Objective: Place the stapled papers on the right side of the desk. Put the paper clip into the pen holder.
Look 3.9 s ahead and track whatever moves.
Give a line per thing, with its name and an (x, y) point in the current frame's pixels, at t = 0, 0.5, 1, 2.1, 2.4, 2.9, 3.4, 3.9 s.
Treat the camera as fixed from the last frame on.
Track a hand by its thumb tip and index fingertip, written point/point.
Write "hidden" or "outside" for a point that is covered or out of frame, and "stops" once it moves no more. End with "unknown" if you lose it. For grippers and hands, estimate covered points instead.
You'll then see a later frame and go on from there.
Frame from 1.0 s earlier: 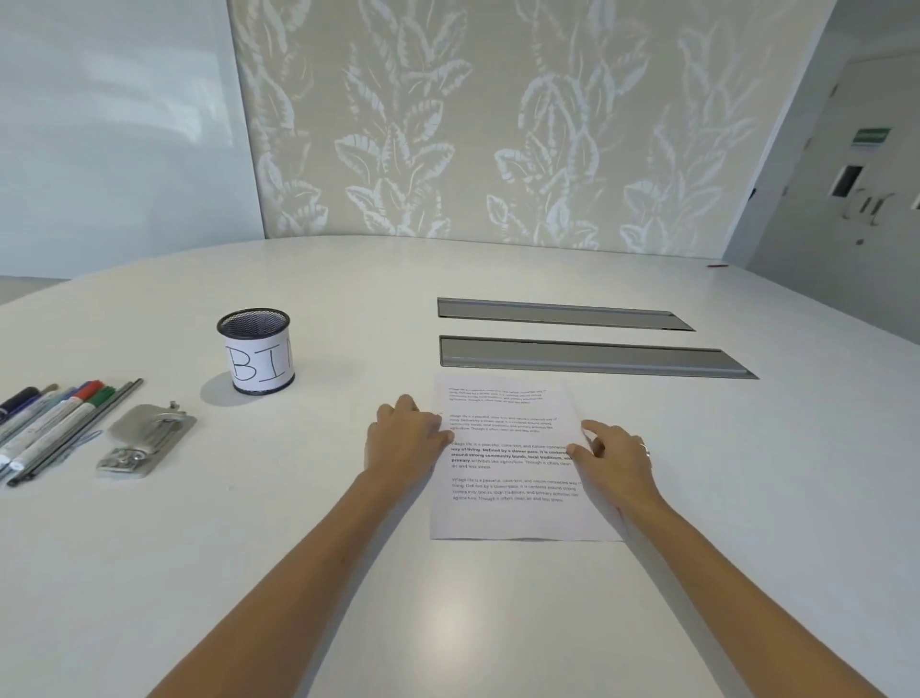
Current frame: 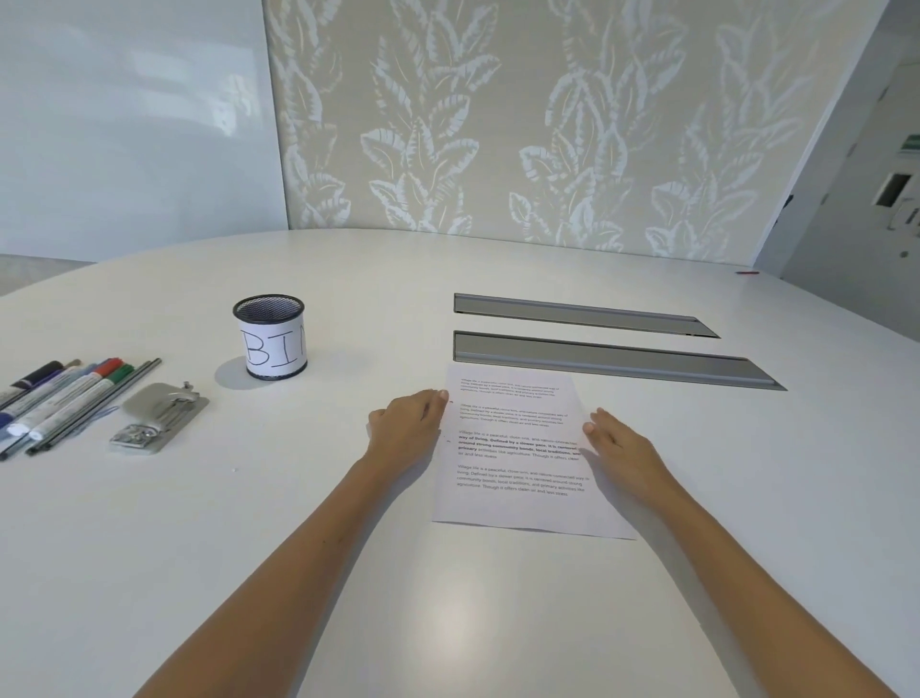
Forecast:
small white paper clip: hidden hidden (243, 420) (222, 473) (268, 448) (347, 403) (330, 354) (269, 289)
left hand: (437, 392)/(434, 428) (285, 381)/(307, 366) (208, 445)/(230, 433) (186, 469)/(218, 437) (186, 468)/(219, 436) (215, 463)/(242, 431) (259, 467)/(280, 430) (264, 446)/(285, 409)
right hand: (588, 424)/(591, 413) (456, 405)/(449, 392) (273, 417)/(258, 416) (241, 474)/(230, 470) (283, 455)/(286, 459) (348, 410)/(346, 403) (334, 354)/(329, 349) (276, 287)/(272, 288)

